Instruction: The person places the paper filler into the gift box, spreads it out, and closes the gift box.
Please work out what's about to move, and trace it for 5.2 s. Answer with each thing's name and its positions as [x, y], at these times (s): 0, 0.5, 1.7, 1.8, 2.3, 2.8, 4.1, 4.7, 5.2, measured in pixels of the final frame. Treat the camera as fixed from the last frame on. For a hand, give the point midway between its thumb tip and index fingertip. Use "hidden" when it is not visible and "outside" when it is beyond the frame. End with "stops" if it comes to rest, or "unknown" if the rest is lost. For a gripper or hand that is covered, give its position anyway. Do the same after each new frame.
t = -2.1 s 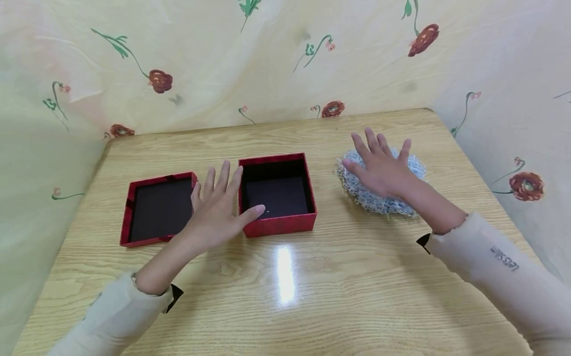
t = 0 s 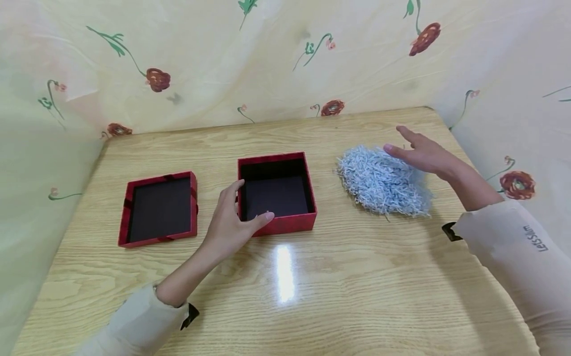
light blue shredded paper filler: [384, 182] [384, 182] [378, 182] [377, 182] [376, 186] [381, 187] [397, 154] [392, 143] [386, 134]
right hand: [401, 135] [401, 138] [381, 174] [381, 175] [382, 177] [388, 174] [405, 143] [399, 130] [392, 121]

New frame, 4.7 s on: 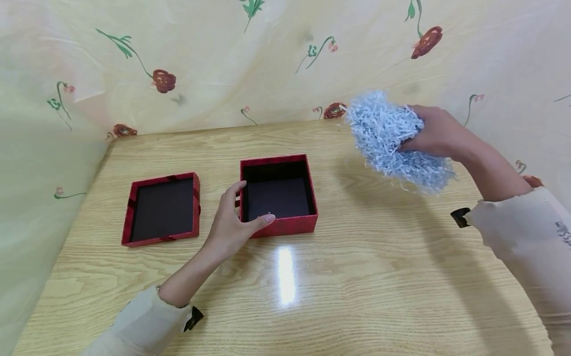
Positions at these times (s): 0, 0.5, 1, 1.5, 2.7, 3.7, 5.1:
light blue shredded paper filler: [394, 141] [388, 132] [368, 131] [350, 135] [297, 157] [278, 177] [270, 186]
right hand: [401, 131] [394, 122] [373, 123] [356, 126] [304, 150] [287, 164] [275, 180]

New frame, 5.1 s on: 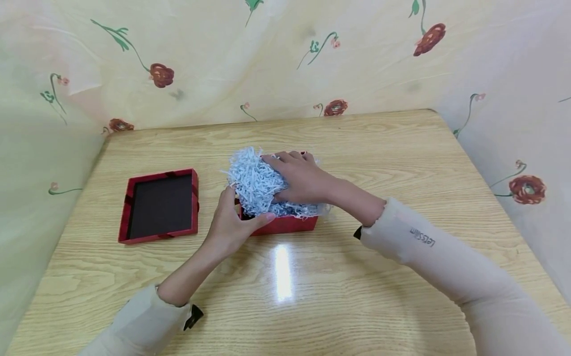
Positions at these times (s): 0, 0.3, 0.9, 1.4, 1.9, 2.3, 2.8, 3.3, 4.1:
right hand: [276, 178] [273, 173] [264, 186] [276, 172] [282, 186] [272, 191] unknown

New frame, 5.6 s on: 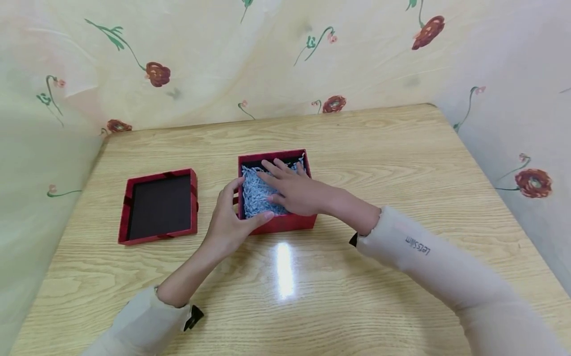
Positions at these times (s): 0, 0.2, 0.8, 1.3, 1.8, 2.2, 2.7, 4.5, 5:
left hand: [264, 193] [265, 190] [264, 191] [265, 197] [265, 197] [254, 194] [222, 185] [132, 188] unknown
right hand: [270, 186] [267, 184] [262, 176] [264, 175] [263, 173] [262, 171] [254, 170] [196, 204] [202, 201]

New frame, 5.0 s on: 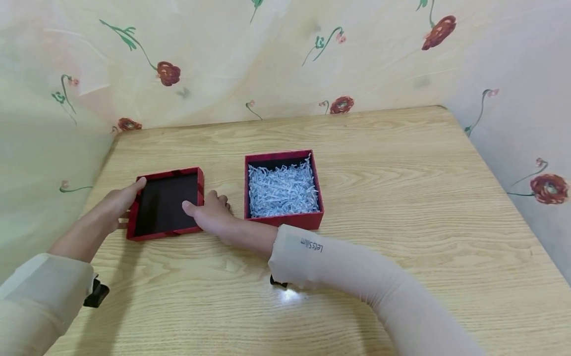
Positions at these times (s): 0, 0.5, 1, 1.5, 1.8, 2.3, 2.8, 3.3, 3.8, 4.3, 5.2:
red gift box lid with ribbon bow: [167, 204] [166, 204] [166, 203] [164, 201] [160, 197] [155, 186] [160, 166] [182, 147] [228, 138] [264, 134] [273, 120]
right hand: [207, 197] [202, 202] [195, 204] [198, 200] [196, 196] [193, 187] [199, 167] [227, 148] [276, 135] [313, 134] [325, 119]

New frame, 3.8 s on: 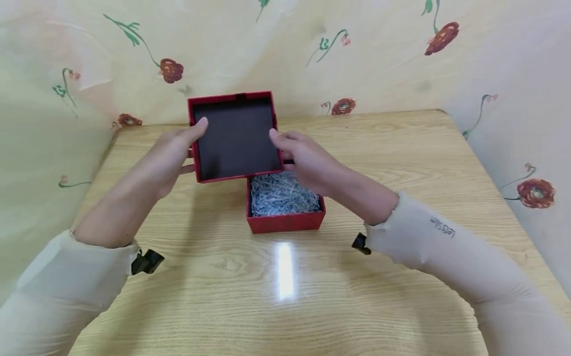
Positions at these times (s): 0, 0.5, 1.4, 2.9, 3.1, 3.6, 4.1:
red gift box lid with ribbon bow: [236, 137] [271, 134] [280, 123] [287, 132] [287, 132] [285, 128] [286, 141]
left hand: [217, 127] [246, 126] [253, 117] [252, 119] [251, 121] [247, 136] [248, 155]
right hand: [280, 135] [317, 135] [330, 120] [338, 126] [338, 123] [340, 128] [342, 144]

